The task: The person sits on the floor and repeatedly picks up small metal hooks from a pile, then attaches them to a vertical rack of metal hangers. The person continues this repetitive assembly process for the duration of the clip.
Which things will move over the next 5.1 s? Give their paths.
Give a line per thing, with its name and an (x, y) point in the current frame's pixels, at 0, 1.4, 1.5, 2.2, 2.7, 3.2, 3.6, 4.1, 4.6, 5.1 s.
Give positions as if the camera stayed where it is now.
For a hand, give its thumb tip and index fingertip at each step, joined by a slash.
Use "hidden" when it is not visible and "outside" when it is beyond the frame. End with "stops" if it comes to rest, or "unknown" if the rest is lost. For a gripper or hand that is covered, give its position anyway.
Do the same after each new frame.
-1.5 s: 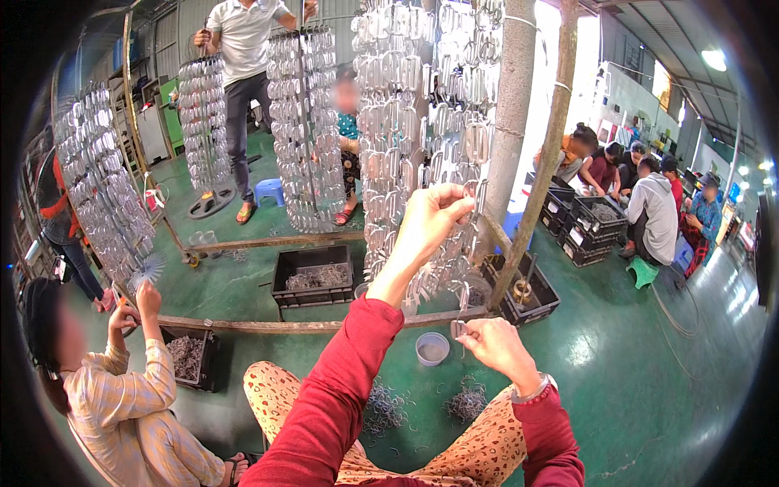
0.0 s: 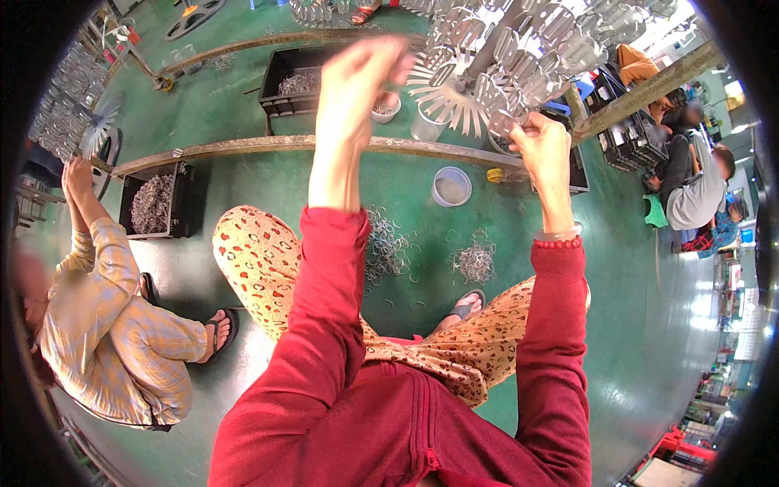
hanging rack of metal buckles: (511, 49) (518, 45) (516, 47) (526, 28) (581, 23) (612, 34) outside (636, 28) stops
oval metal buckle: (502, 123) (524, 131) (528, 133) (528, 142) (525, 130) hidden hidden hidden hidden hidden
left hand: (404, 52)/(410, 50) (485, 131)/(489, 136) (488, 134)/(493, 139) (487, 139)/(491, 144) (465, 125)/(469, 131) (492, 149)/(487, 144) (543, 131)/(537, 121) (549, 134)/(541, 124) (533, 123)/(521, 116) (531, 128)/(523, 118)
right hand: (511, 127)/(516, 130) (522, 138)/(524, 132) (528, 141)/(529, 137) (527, 143)/(533, 143) (522, 141)/(528, 150) (511, 133)/(517, 142) (524, 143)/(529, 148) (531, 153)/(537, 154) (569, 108)/(568, 109) (563, 139)/(563, 137)

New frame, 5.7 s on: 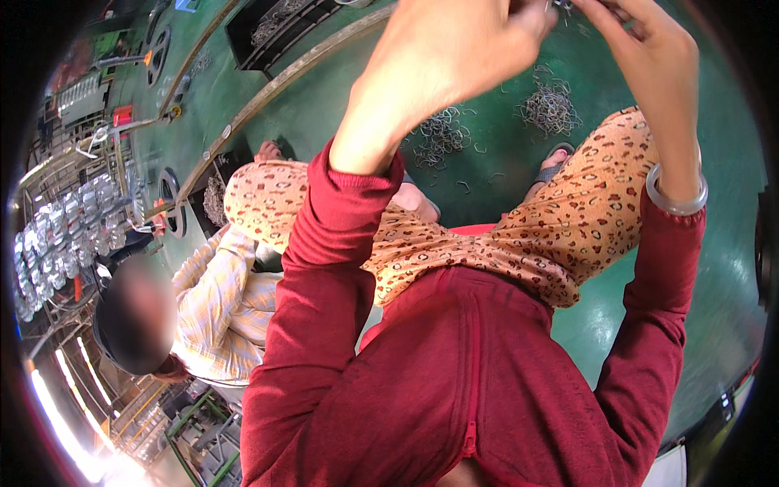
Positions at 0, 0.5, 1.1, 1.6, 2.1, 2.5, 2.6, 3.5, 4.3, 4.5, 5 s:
oval metal buckle: (561, 5) (648, 68) (625, 52) outside outside outside outside hidden outside outside outside
small wire hook: hidden (489, 179) (492, 163) outside outside hidden hidden hidden hidden hidden hidden
left hand: (547, 26)/(534, 24) (462, 188)/(458, 187) (484, 166)/(483, 159) outside outside unknown
right hand: outside (662, 82)/(667, 72) (640, 63)/(641, 47) outside outside unknown

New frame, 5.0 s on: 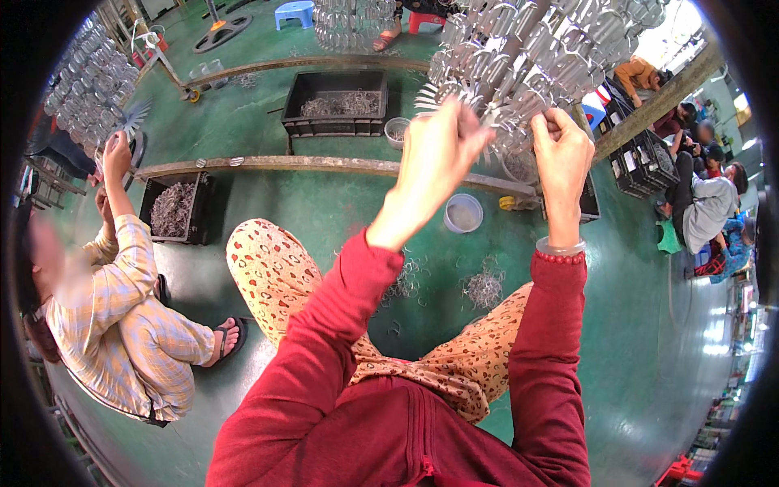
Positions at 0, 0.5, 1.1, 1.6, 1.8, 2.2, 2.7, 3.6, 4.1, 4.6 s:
hanging rack of metal buckles: (517, 55) (506, 74) (506, 74) (506, 74) (506, 74) (492, 58) (507, 50) (508, 62) (515, 51) (547, 63)
oval metal buckle: (511, 146) (501, 139) (514, 149) (515, 157) (511, 152) (495, 140) (508, 149) (514, 157) (516, 155) hidden
left hand: (487, 138)/(468, 132) (486, 168)/(501, 178) (497, 171)/(503, 175) (501, 180)/(505, 185) (485, 177)/(495, 183) (451, 142)/(456, 146) (472, 151)/(479, 156) (482, 161)/(490, 163) (476, 159)/(485, 163) (487, 166)/(494, 167)
right hand: (535, 114)/(540, 116) (545, 117)/(549, 117) (543, 138)/(549, 134) (516, 169)/(518, 170) (513, 166)/(517, 168) (494, 153)/(501, 153) (507, 160)/(511, 154) (513, 162)/(518, 159) (524, 173)/(526, 161) (528, 164)/(531, 166)

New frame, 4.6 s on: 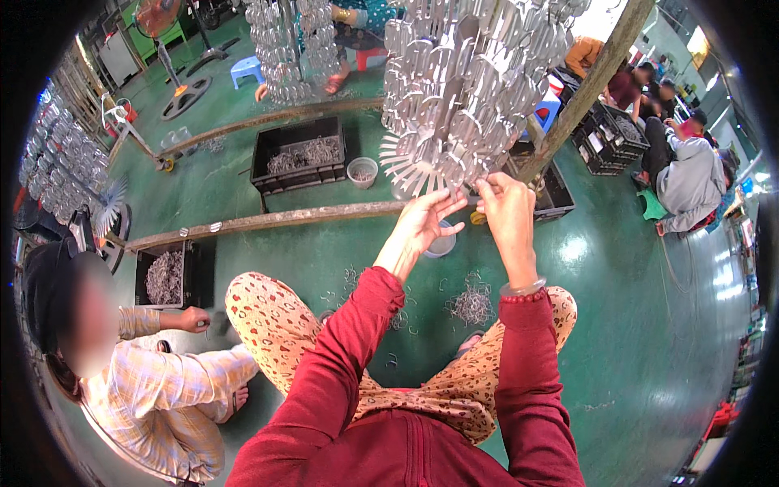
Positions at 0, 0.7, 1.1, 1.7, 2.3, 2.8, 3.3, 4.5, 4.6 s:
hanging rack of metal buckles: (463, 85) (454, 123) (454, 178) (449, 134) stops
oval metal buckle: hidden hidden hidden hidden (480, 169) (508, 216) (506, 223) (493, 211) (495, 211)
small wire hook: hidden hidden hidden hidden (453, 281) (497, 225) (496, 235) (485, 227) (486, 228)
left hand: (445, 192)/(453, 191) (463, 193)/(472, 190) (466, 193)/(474, 188) (440, 275)/(437, 278) (451, 284)/(449, 281) (496, 226)/(498, 224) (490, 236)/(494, 234) (431, 263)/(436, 257) (444, 267)/(449, 260)
right hand: (482, 182)/(486, 182) (499, 174)/(503, 177) (498, 173)/(502, 166) (493, 181)/(497, 177) (488, 180)/(493, 179) (518, 223)/(515, 223) (517, 229)/(515, 229) (492, 220)/(497, 220) (494, 220)/(499, 221)

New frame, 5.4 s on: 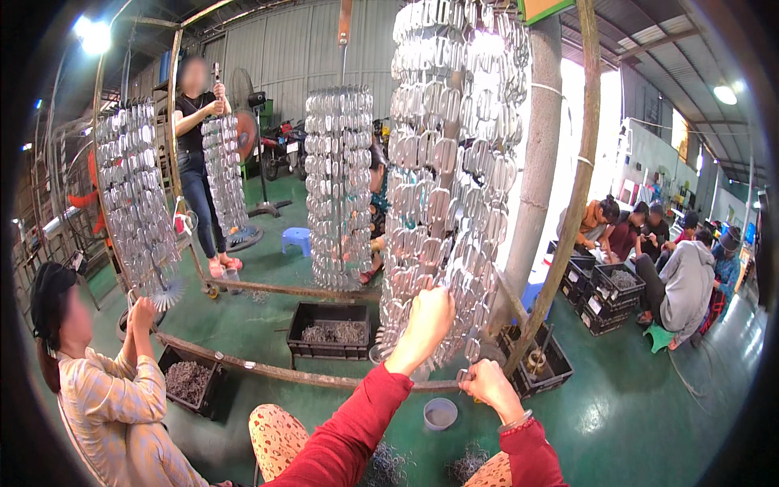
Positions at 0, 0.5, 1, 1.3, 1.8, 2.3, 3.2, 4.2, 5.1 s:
hanging rack of metal buckles: (448, 183) (460, 287) (452, 294) (442, 292) (445, 286) (461, 293) (463, 298) (464, 237) (453, 287)
oval metal buckle: (464, 376) (461, 374) (453, 354) (449, 351) (436, 349) (448, 352) (449, 357) hidden hidden
left hand: (451, 296)/(445, 300) (442, 301)/(435, 305) (425, 331)/(423, 331) (408, 375)/(416, 376) (409, 353)/(417, 357) (429, 360)/(435, 363) (438, 367)/(444, 369) (450, 371)/(457, 369) (449, 371)/(454, 368)
right hand: (463, 385)/(468, 382) (455, 376)/(463, 375) (451, 357)/(457, 356) (445, 356)/(450, 357) (435, 358)/(440, 361) (448, 365)/(454, 366) (455, 367)/(461, 369) (476, 351)/(480, 347) (470, 356)/(479, 356)

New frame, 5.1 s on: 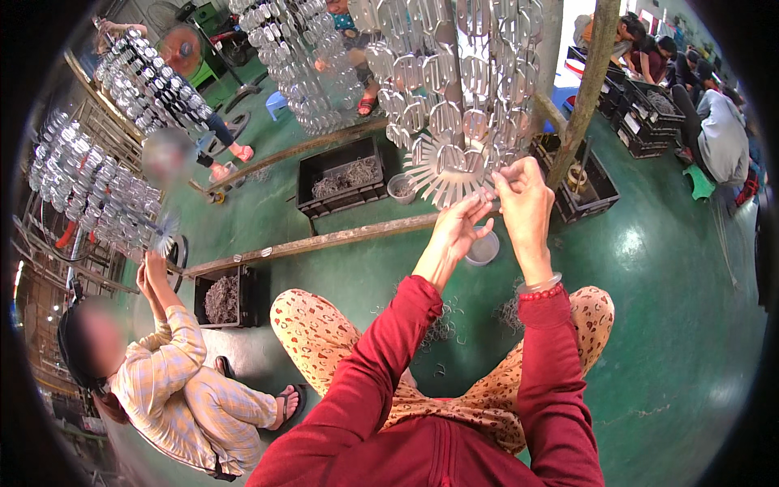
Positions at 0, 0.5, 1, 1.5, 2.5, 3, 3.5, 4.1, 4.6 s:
hanging rack of metal buckles: (453, 85) (447, 73) (449, 68) (453, 114) (452, 116) hidden hidden (439, 192) (439, 192)
left hand: (474, 198)/(480, 193) (476, 198)/(478, 196) (468, 196)/(470, 196) (469, 194)/(477, 191) (475, 196)/(481, 194) (476, 191)/(483, 191) (449, 273)/(450, 272) (494, 321)/(493, 318) (481, 309)/(481, 304)
right hand: (498, 176)/(510, 175) (491, 180)/(502, 169) (493, 187)/(498, 176) (503, 178)/(507, 173) (499, 173)/(506, 171) (495, 167)/(507, 174) (495, 177)/(506, 182) (484, 193)/(491, 197) (494, 181)/(501, 182)

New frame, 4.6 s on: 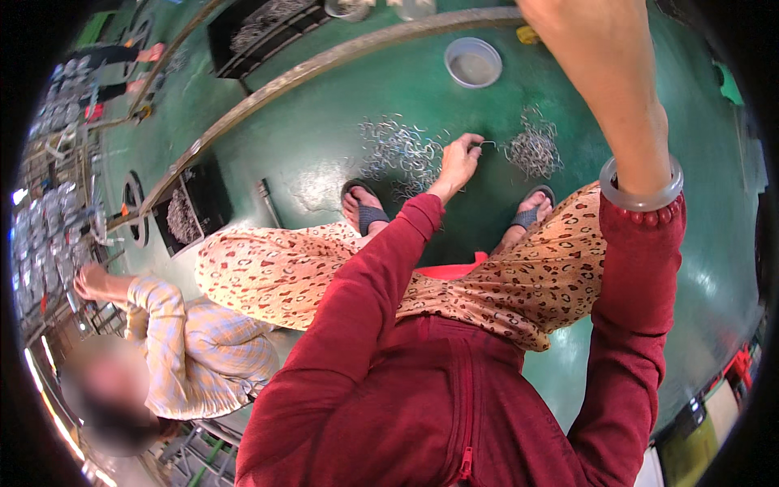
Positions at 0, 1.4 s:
small wire hook: (488, 144) (540, 34)
left hand: (479, 150)/(478, 142) (538, 44)/(541, 41)
right hand: outside (569, 27)/(570, 28)

